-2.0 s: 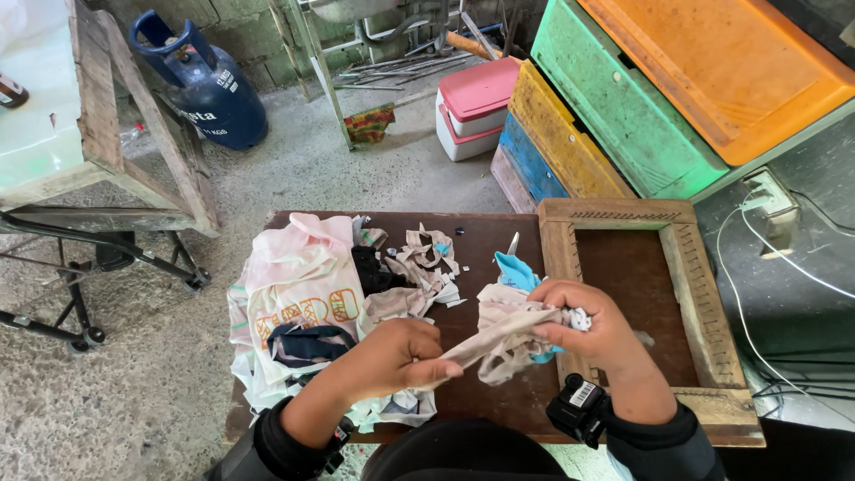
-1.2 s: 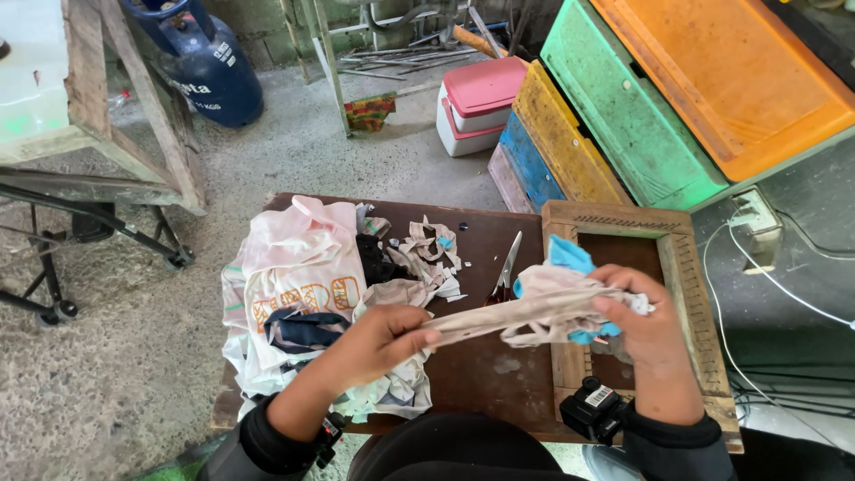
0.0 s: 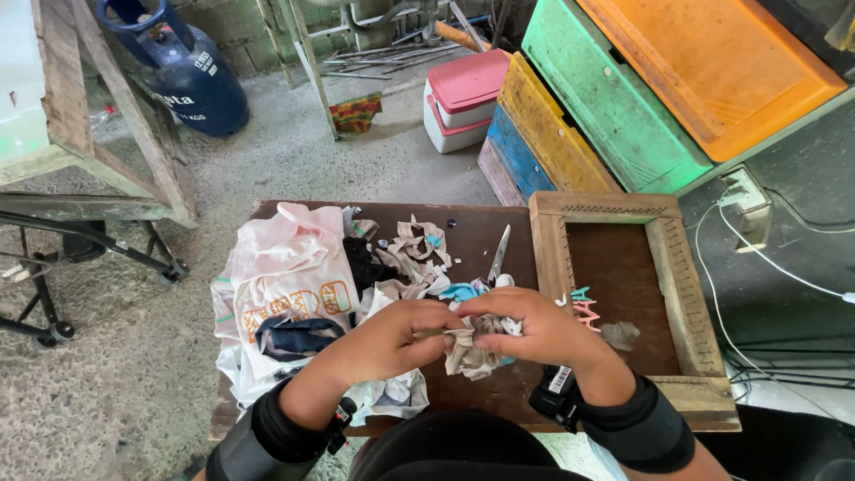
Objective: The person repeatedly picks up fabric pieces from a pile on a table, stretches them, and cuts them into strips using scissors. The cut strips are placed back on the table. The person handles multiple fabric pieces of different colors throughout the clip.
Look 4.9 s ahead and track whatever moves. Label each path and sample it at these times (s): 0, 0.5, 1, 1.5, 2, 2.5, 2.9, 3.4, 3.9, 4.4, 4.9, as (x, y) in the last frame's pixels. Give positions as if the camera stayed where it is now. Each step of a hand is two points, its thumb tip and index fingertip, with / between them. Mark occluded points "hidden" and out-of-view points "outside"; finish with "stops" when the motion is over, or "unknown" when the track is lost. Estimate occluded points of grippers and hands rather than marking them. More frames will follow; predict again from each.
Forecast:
scissors with amber handles: (497, 263) (497, 263) (487, 268) (489, 260) (494, 231) (449, 278) (500, 296) (498, 323) (494, 326) (501, 342) (501, 347)
beige and blue fabric strip bundle: (474, 334) (450, 320) (426, 331) (417, 318) (424, 316) (436, 325) (439, 320) (440, 323) (445, 326) stops
left hand: (450, 346)/(460, 339) (432, 312)/(426, 303) (418, 318)/(419, 297) (412, 298)/(410, 283) (424, 292)/(428, 282) (439, 295)/(444, 274) (435, 305)/(438, 289) (427, 305)/(420, 255) (428, 318)/(428, 263) (427, 319)/(437, 305) (434, 323)/(441, 312)
right hand: (480, 345)/(462, 312) (466, 328)/(453, 304) (475, 297)/(482, 284) (474, 307)/(493, 272) (503, 277)/(506, 244) (478, 331)/(471, 285) (517, 349)/(500, 305) (521, 376)/(507, 318) (512, 375)/(501, 322) (529, 385)/(508, 341) (528, 391)/(501, 346)

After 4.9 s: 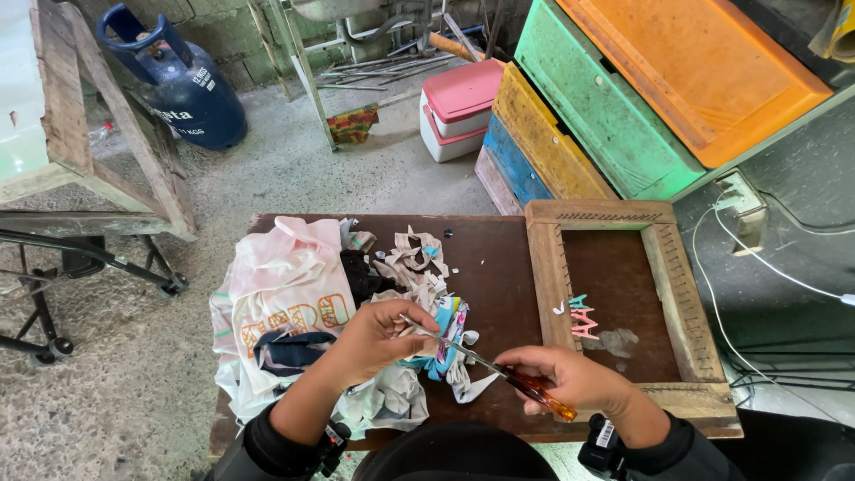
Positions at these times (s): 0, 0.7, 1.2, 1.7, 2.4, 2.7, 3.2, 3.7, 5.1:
scissors with amber handles: (496, 367) (494, 366) (502, 363) (485, 297) (468, 294) stops
beige and blue fabric strip bundle: (445, 343) (447, 344) (449, 350) (425, 348) (423, 332) (436, 317) (442, 354) (485, 332) (558, 383)
left hand: (428, 343)/(435, 332) (441, 335)/(446, 323) (451, 340)/(459, 334) (427, 317)/(428, 312) (413, 324)/(425, 307) (346, 334)/(358, 333) (435, 352)/(443, 347) (451, 362)/(452, 303) (454, 421)/(478, 377)
right hand: (525, 411)/(498, 363) (523, 414)/(490, 367) (516, 400)/(493, 359) (487, 323)/(490, 304) (546, 267)/(537, 276) (788, 227)/(740, 239) (472, 373)/(453, 306) (503, 292)/(516, 293) (597, 351)/(592, 337)

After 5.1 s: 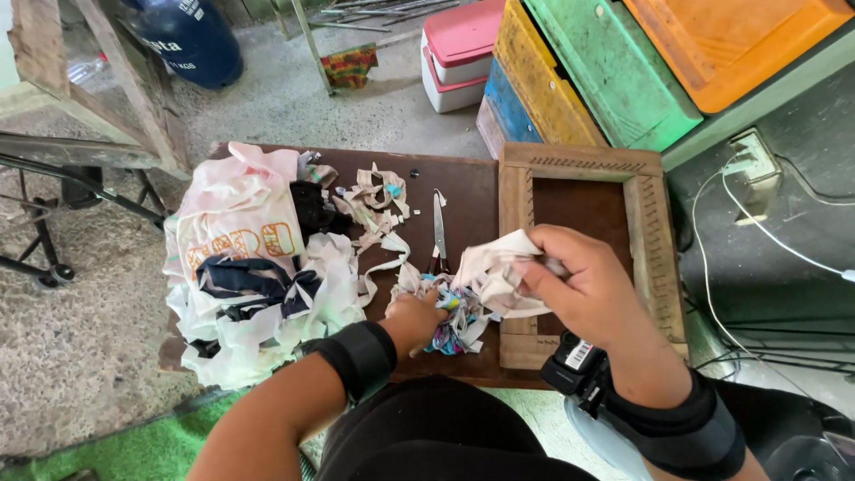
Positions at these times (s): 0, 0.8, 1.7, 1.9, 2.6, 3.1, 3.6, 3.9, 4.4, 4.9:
beige and blue fabric strip bundle: (468, 294) (438, 270) (409, 262) (416, 268) (419, 280) stops
white and navy fabric strip: (274, 297) (274, 297) (274, 297) (274, 297) (288, 298) (364, 262) (437, 233) (421, 245) (343, 223) (359, 237)
left hand: (410, 353)/(441, 315) (411, 294)/(434, 264) (386, 326)/(403, 311) (352, 302)/(363, 282) (322, 302)/(322, 295) (348, 303)/(365, 281) (317, 270)/(329, 274) (309, 257)/(315, 274) (296, 220)/(317, 222) (301, 238)/(316, 236)
right hand: (519, 269)/(518, 257) (485, 253)/(478, 242) (497, 242)/(498, 231) (455, 291)/(453, 270) (331, 313)/(321, 283) (429, 232)/(422, 226) (609, 194)/(595, 197) (585, 196)/(567, 199) (444, 225)/(441, 195) (466, 229)/(468, 233)

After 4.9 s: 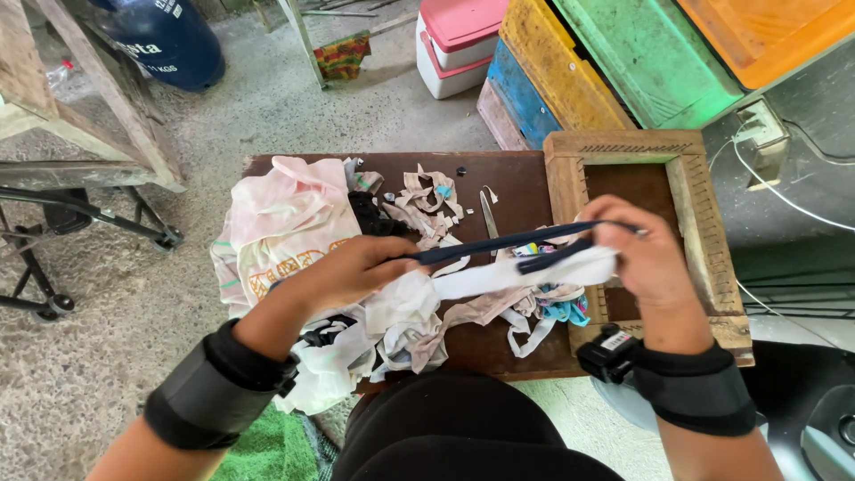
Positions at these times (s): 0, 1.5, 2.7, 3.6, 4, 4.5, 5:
white and navy fabric strip: (514, 267) (568, 273) (529, 289) (494, 317) (568, 270) (553, 266) (493, 288)
left hand: (417, 267)/(424, 261) (439, 283)/(434, 296) (511, 305)/(527, 286) (484, 323)/(502, 295) (415, 312)/(423, 318) (430, 304)/(437, 307) (494, 324)/(493, 323)
right hand: (587, 243)/(585, 246) (777, 195)/(763, 186) (559, 292)/(549, 269) (517, 321)/(505, 306) (688, 229)/(673, 240) (640, 232)/(636, 232) (506, 330)/(500, 308)

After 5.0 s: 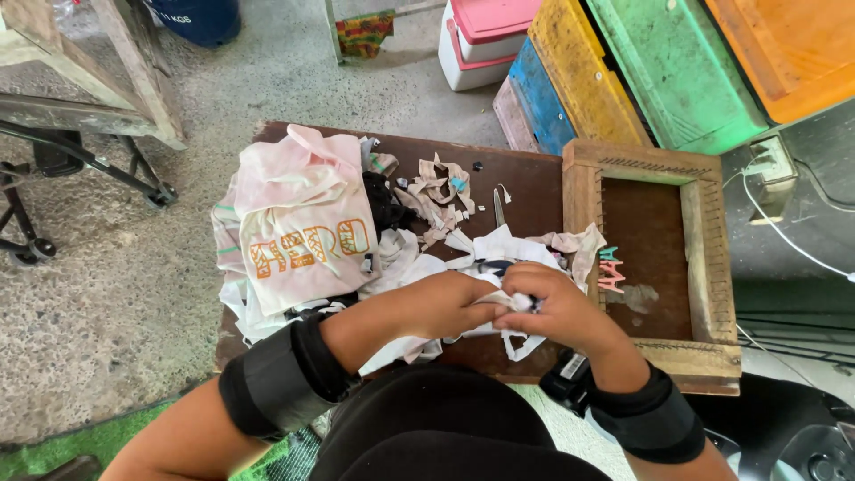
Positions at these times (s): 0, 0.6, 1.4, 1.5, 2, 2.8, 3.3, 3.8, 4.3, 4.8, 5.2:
white and navy fabric strip: (501, 278) (535, 274) (550, 257) (518, 267) (647, 227) (584, 255) (601, 270) (521, 276) (601, 268) (568, 269) (557, 266)
left hand: (497, 315)/(494, 314) (460, 308)/(443, 310) (471, 300)/(463, 302) (504, 308)/(497, 304) (415, 270)/(421, 283) (439, 283)/(440, 292) (416, 284)/(424, 291) (513, 305)/(521, 295) (453, 279)/(460, 287) (458, 291)/(472, 290) (477, 298)/(476, 306)
right hand: (507, 323)/(504, 300) (592, 270)/(600, 231) (595, 251)/(607, 213) (530, 300)/(520, 244) (721, 213)/(718, 216) (622, 234)/(635, 201) (651, 264)/(651, 274) (519, 310)/(527, 285) (652, 240)/(665, 210) (602, 269)/(603, 268) (585, 284)/(587, 237)

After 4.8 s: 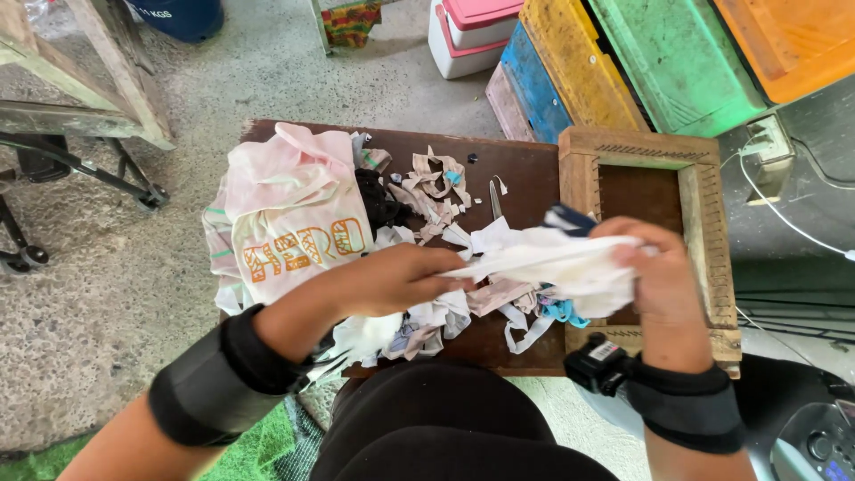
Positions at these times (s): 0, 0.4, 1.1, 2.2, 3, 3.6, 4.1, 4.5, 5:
white and navy fabric strip: (568, 265) (557, 262) (562, 254) (539, 267) (525, 279) (632, 248) (523, 282) (615, 258) (541, 291)
left hand: (456, 290)/(471, 288) (476, 297)/(476, 304) (463, 291)/(466, 295) (464, 293)/(470, 292) (507, 300)/(502, 301) (435, 284)/(435, 290) (481, 292)/(489, 285) (423, 287)/(425, 301) (441, 271)/(440, 274)
right hand: (602, 263)/(603, 262) (585, 280)/(586, 231) (597, 250)/(613, 217) (560, 297)/(559, 287) (518, 313)/(509, 265) (719, 233)/(707, 237) (532, 287)/(534, 281) (698, 241)/(693, 252) (555, 309)/(552, 301)

